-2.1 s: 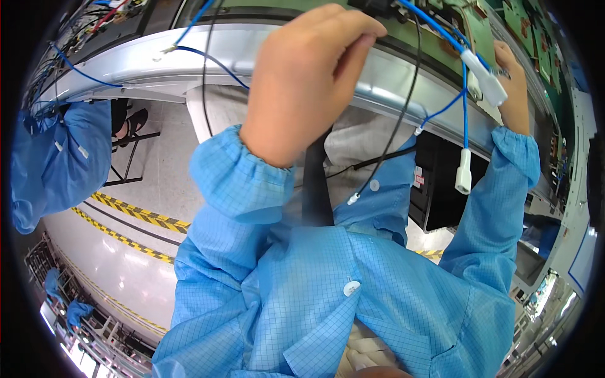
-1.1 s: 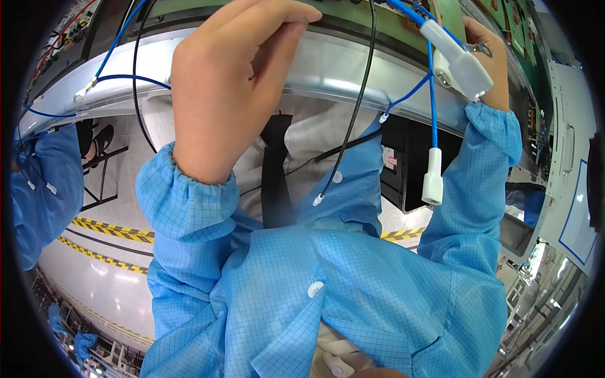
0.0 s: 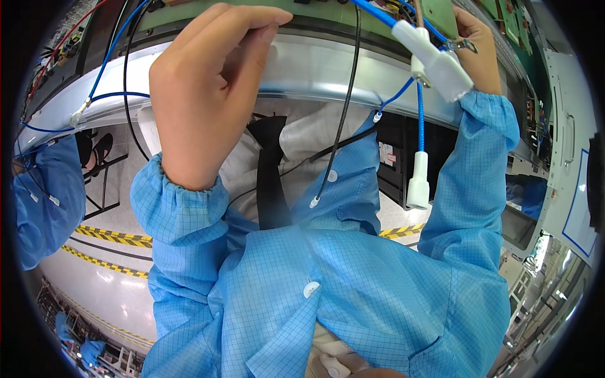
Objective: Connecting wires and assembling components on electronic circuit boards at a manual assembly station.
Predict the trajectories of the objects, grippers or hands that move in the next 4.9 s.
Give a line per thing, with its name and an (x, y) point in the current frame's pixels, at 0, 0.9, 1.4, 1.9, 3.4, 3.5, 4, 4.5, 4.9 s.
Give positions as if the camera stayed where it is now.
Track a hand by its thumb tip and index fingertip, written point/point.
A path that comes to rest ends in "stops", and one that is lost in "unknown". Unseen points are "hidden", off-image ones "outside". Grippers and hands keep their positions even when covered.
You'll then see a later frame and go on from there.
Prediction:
bundle of red, blue, black and brown wires with white connectors: (419, 66) (400, 50) (410, 46) (404, 48) (405, 57) (405, 57) (401, 59) stops
left hand: (243, 45)/(275, 15) (277, 36)/(293, 27) (276, 46)/(296, 30) (273, 54)/(293, 38) (257, 60)/(275, 45) (258, 60)/(275, 45) (252, 63)/(270, 46) (253, 61)/(271, 46) (257, 137)/(275, 114)
right hand: (441, 23)/(430, 9) (447, 11)/(456, 12) (445, 14)/(455, 22) (435, 19)/(449, 22) (416, 14)/(428, 14) (416, 13)/(428, 14) (420, 27)/(430, 26) (428, 33)/(439, 32) (435, 41)/(429, 14)

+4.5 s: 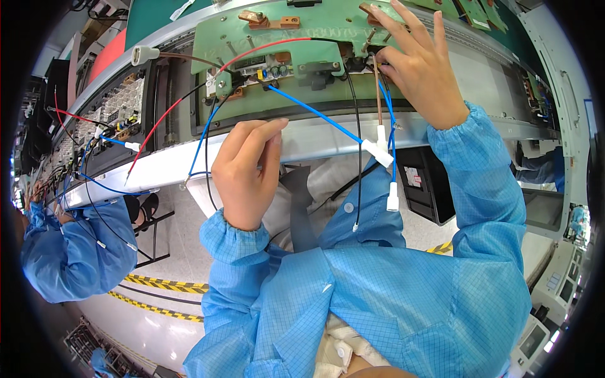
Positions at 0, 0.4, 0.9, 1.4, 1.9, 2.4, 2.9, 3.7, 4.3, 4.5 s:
bundle of red, blue, black and brown wires with white connectors: (384, 96) (381, 98) (373, 105) (371, 90) (376, 65) (379, 66) (389, 51) (410, 22) (400, 9) outside
left hand: (273, 134)/(281, 123) (287, 182)/(294, 165) (322, 173)/(330, 123) (354, 109)/(366, 77) (328, 89)/(328, 50) (308, 94)/(257, 48) (347, 84)/(309, 28) (408, 61)/(399, 0) (404, 20)/(398, 25) (396, 14)/(393, 12)
right hand: (387, 70)/(394, 66) (394, 73)/(380, 56) (380, 104)/(371, 88) (374, 96)/(368, 47) (373, 59)/(364, 47) (370, 60)/(365, 52) (372, 49)/(367, 41) (380, 36)/(376, 32) (405, 42)/(396, 30) (419, 29)/(415, 12)

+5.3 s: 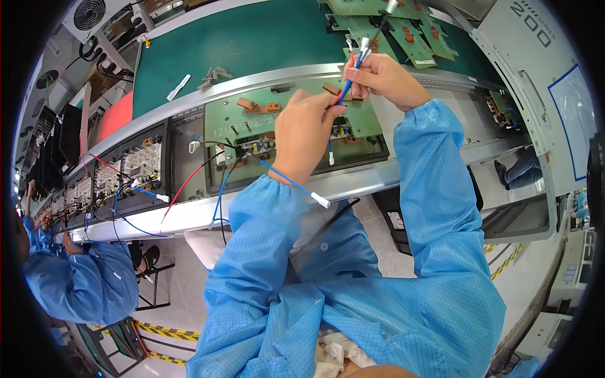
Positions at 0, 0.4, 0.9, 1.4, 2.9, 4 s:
bundle of red, blue, black and brown wires with white connectors: (348, 85) (353, 94) (346, 92) (341, 94) (358, 98) (352, 112)
orange-brown swivel clamp: (332, 90) (332, 90) (332, 90) (332, 90) (345, 95) (343, 94)
left hand: (340, 110)/(331, 108) (344, 122)/(336, 122) (340, 126)/(339, 123) (344, 131)/(341, 130) (370, 131)/(364, 122) (341, 164)/(329, 163)
right hand: (344, 74)/(343, 79) (347, 87)/(349, 90) (338, 94)/(341, 94) (336, 85)/(344, 67) (365, 91)/(364, 87) (360, 151)/(359, 152)

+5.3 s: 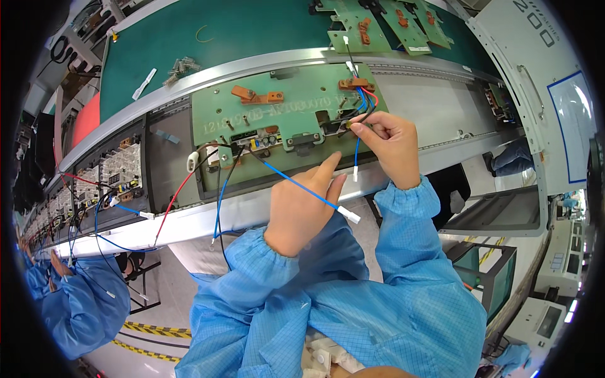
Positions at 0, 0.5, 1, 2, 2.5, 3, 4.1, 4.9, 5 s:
bundle of red, blue, black and brown wires with white connectors: (365, 102) (367, 102) (368, 101) (365, 112) (368, 129) (366, 122) (369, 119) (369, 114) (361, 114)
left hand: (342, 178)/(335, 159) (338, 172)/(332, 150) (347, 137)/(343, 136) (364, 194)/(367, 188) (354, 204)/(361, 200) (348, 202)/(355, 200) (345, 201)/(353, 199) (330, 251)/(336, 243) (312, 276)/(320, 272)
right hand: (354, 126)/(354, 121) (353, 122)/(356, 124) (384, 112)/(389, 108) (359, 96)/(346, 97) (349, 110)/(352, 109) (345, 106)/(348, 101) (344, 102)/(346, 98) (350, 107)/(346, 96) (348, 106)/(349, 98)

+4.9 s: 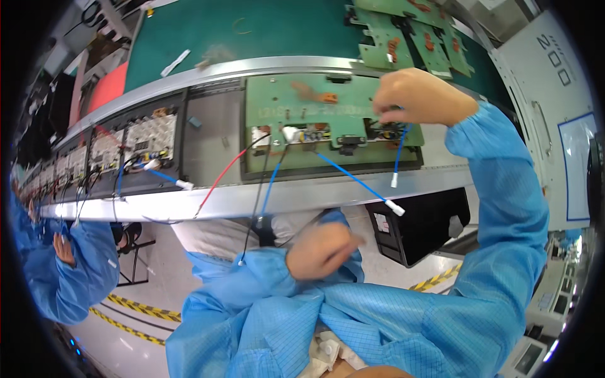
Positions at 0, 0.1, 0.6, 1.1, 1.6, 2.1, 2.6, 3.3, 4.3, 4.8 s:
bundle of red, blue, black and brown wires with white connectors: (402, 130) (394, 129) (397, 116) stops
bundle of red, blue, black and brown wires with white connectors: (282, 151) (282, 151) (282, 151) (281, 171) (311, 106) (316, 79) (329, 92) (314, 89) (325, 87) (337, 84)
left hand: (349, 244)/(356, 238) (328, 268)/(336, 264) (229, 253)/(229, 242) (266, 185)/(259, 146) (285, 116)/(283, 108) (297, 104)/(289, 98) (298, 105)/(294, 101) (292, 101)/(295, 100) (321, 116)/(305, 113) (308, 123)/(306, 123)
right hand: (385, 122)/(383, 112) (383, 120)/(384, 114) (368, 158)/(347, 126) (288, 183)/(276, 164) (304, 113)/(309, 110) (310, 100)/(302, 82) (294, 92)/(298, 91) (296, 99)/(296, 88) (322, 68)/(326, 75) (328, 75)/(334, 85)

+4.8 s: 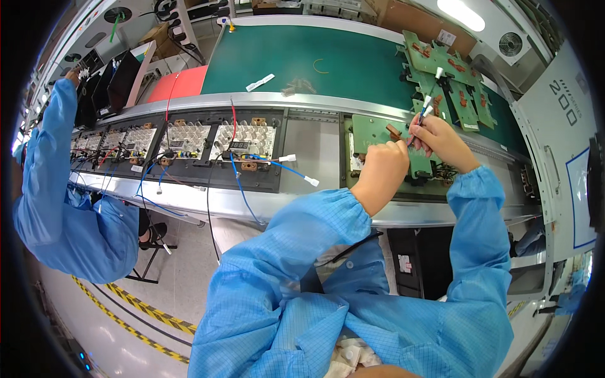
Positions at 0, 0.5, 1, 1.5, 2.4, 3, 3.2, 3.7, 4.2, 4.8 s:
bundle of red, blue, black and brown wires with white connectors: (414, 132) (408, 136) (404, 142) (399, 142) (405, 144) (407, 144) (404, 144) (404, 149) (407, 151) (403, 157)
left hand: (392, 158)/(393, 157) (387, 155)/(389, 161) (388, 155)/(388, 164) (386, 158)/(387, 165) (393, 156)/(391, 166) (392, 159)/(391, 167) (389, 160)/(390, 167) (392, 160)/(392, 169) (393, 177)/(393, 176) (385, 177)/(380, 165)
right hand: (412, 125)/(413, 133) (405, 134)/(407, 134) (401, 130)/(409, 129) (391, 129)/(398, 126) (408, 130)/(403, 125) (409, 132)/(403, 124) (409, 132)/(401, 125) (413, 148)/(413, 140) (452, 189)/(444, 163) (413, 147)/(418, 139)

